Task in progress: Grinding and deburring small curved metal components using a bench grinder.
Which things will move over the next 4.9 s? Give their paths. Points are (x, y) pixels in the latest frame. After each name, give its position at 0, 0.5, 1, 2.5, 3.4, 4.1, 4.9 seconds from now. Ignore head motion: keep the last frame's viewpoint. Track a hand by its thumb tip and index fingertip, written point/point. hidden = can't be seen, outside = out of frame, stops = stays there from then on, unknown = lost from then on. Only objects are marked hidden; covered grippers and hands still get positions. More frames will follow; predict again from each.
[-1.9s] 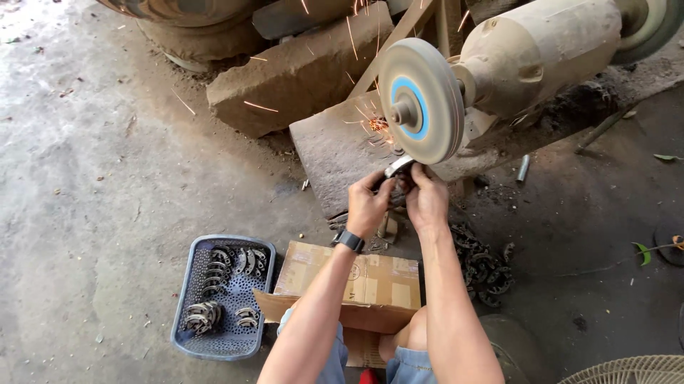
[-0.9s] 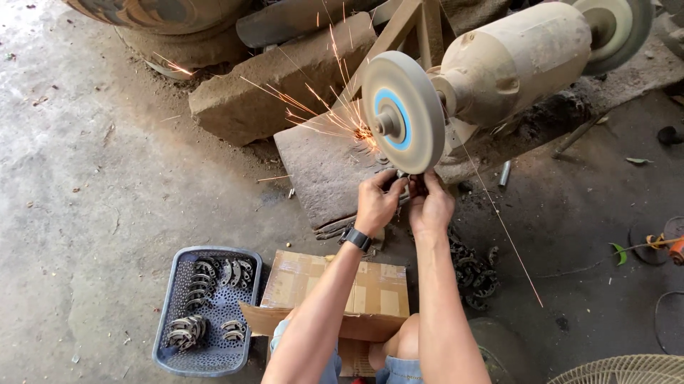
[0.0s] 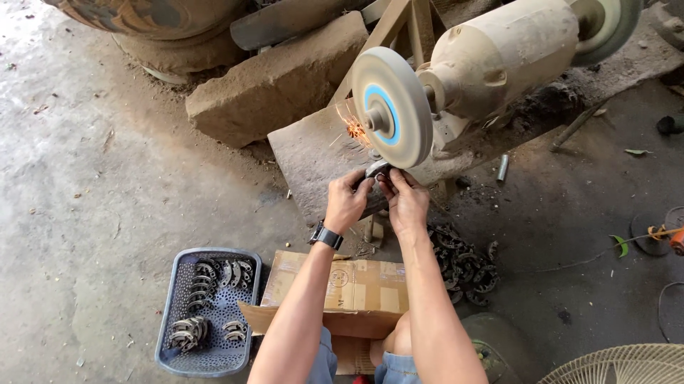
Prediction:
left hand: (369, 181)/(366, 171) (369, 176)/(365, 166) (360, 179)/(357, 168) (359, 180)/(356, 170) (357, 181)/(356, 170) (362, 178)/(360, 169) (350, 180)/(350, 167)
right hand: (393, 171)/(391, 167) (394, 171)/(393, 166) (386, 173)/(382, 167) (383, 170)/(380, 166) (384, 172)/(379, 168) (388, 169)/(384, 166) (379, 172)/(374, 168)

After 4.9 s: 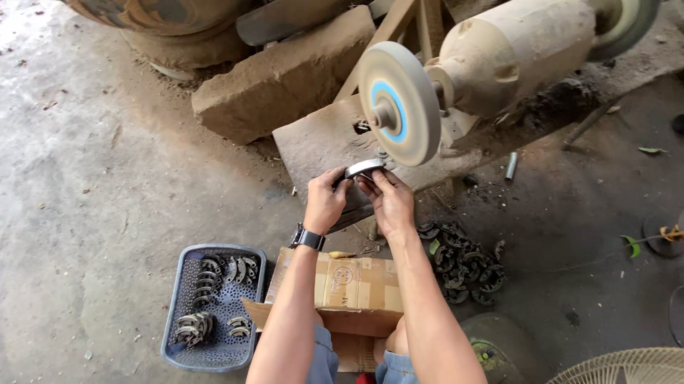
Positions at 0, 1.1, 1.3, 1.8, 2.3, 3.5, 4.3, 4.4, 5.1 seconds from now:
curved metal brake shoe with shiny rim: (364, 167) (366, 165) (366, 164) (370, 164) (357, 167) (382, 167) (399, 170) (398, 168) (386, 169)
left hand: (348, 181)/(348, 168) (357, 178)/(355, 170) (352, 179)/(350, 169) (359, 179)/(357, 170) (340, 179)/(339, 168) (376, 184)/(372, 175) (399, 177)/(402, 177) (397, 178)/(399, 178) (376, 183)/(375, 174)
right hand: (378, 172)/(372, 168) (382, 169)/(378, 165) (380, 170)/(375, 167) (386, 170)/(381, 167) (371, 173)/(365, 169) (402, 168)/(399, 164) (424, 163)/(420, 157) (422, 164)/(419, 158) (403, 170)/(398, 165)

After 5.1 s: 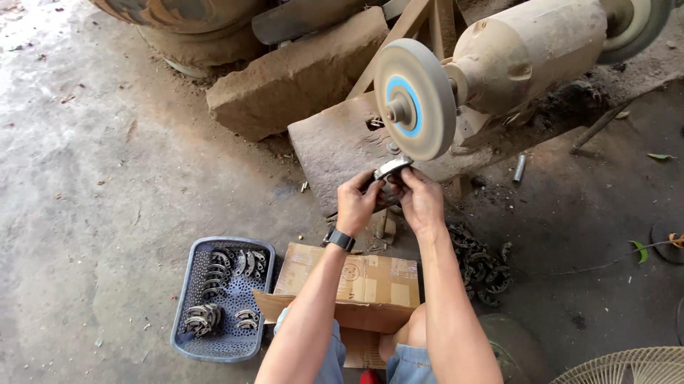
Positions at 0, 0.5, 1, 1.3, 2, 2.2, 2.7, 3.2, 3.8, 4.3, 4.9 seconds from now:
curved metal brake shoe with shiny rim: (391, 167) (402, 166) (395, 162) (384, 162) (393, 161) (391, 161) (376, 161) (373, 168) (370, 162) (364, 165) (370, 164)
left hand: (381, 181)/(380, 173) (389, 167)/(390, 166) (383, 167)/(384, 169) (377, 177)/(379, 181) (375, 168)/(375, 154) (377, 167)/(377, 153) (363, 171)/(362, 158) (357, 181)/(355, 168) stops
right hand: (408, 169)/(403, 164) (414, 174)/(409, 172) (407, 166)/(404, 164) (397, 163)/(395, 160) (407, 168)/(401, 164) (408, 168)/(404, 163) (395, 166)/(392, 161) (389, 173)/(385, 169) (385, 168)/(382, 165) stops

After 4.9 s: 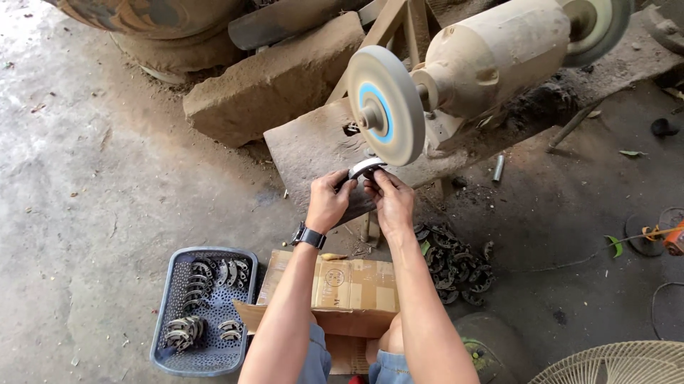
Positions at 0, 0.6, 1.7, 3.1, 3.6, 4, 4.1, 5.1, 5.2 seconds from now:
curved metal brake shoe with shiny rim: (366, 166) (367, 163) (382, 166) (388, 172) (398, 168) (379, 172) (371, 178) (335, 247) (333, 247)
left hand: (353, 182)/(349, 170) (355, 178)/(352, 170) (374, 180)/(371, 170) (386, 178)/(384, 172) (395, 172)/(394, 166) (368, 188)/(364, 184) (363, 195)/(359, 195) (333, 279)/(334, 255) (331, 278)/(331, 254)
right hand: (378, 173)/(374, 170) (380, 170)/(375, 168) (400, 169)/(398, 165) (411, 169)/(406, 164) (419, 161)/(415, 157) (393, 174)/(389, 169) (388, 177)/(383, 173) (350, 237)/(339, 233) (347, 239)/(335, 233)

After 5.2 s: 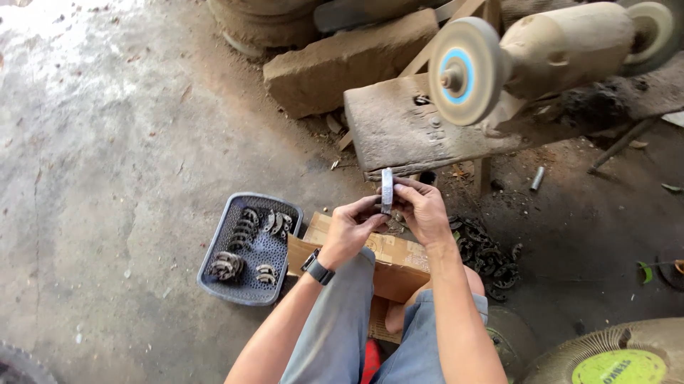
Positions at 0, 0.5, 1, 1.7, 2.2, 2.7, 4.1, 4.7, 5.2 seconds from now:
curved metal brake shoe with shiny rim: (387, 190) (250, 182) (261, 221) (275, 229) stops
dark curved metal brake shoe: hidden hidden hidden hidden hidden (460, 228) (452, 175) (440, 159) (438, 158)
left hand: (381, 215)/(384, 197) (265, 207)/(260, 193) (272, 238)/(274, 233) (274, 186)/(274, 181) (497, 238)/(503, 216) (466, 245)/(473, 225) (443, 179)/(440, 176) (431, 161)/(429, 157) (432, 158)/(433, 153)
right hand: (400, 186)/(390, 180) (296, 186)/(289, 181) (276, 186)/(272, 185) (365, 205)/(364, 203) (484, 228)/(482, 228) (457, 233)/(456, 230) (464, 177)/(459, 178) (454, 163)/(450, 159) (454, 163)/(448, 159)

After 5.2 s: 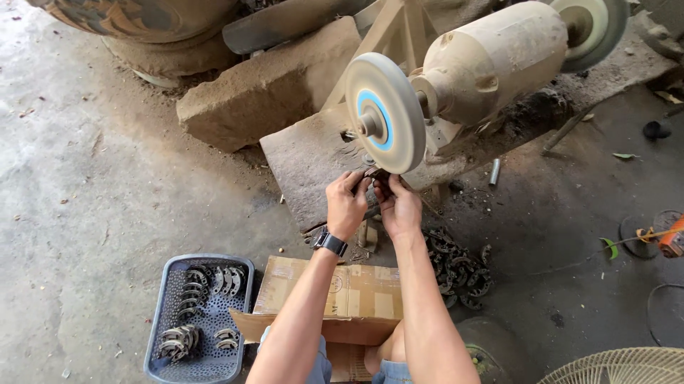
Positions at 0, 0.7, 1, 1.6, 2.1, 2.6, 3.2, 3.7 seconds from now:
left hand: (367, 179)/(366, 173) (362, 186)/(359, 181) (356, 186)/(354, 179) (368, 191)/(363, 182) (361, 190)/(357, 183) (363, 185)/(360, 177) (363, 191)/(361, 184) (361, 190)/(358, 184)
right hand: (395, 174)/(388, 169) (388, 175)/(381, 170) (383, 174)/(375, 171) (393, 176)/(387, 173) (385, 174)/(380, 169) (390, 175)/(383, 172) (389, 175)/(383, 170) (384, 172)/(380, 166)

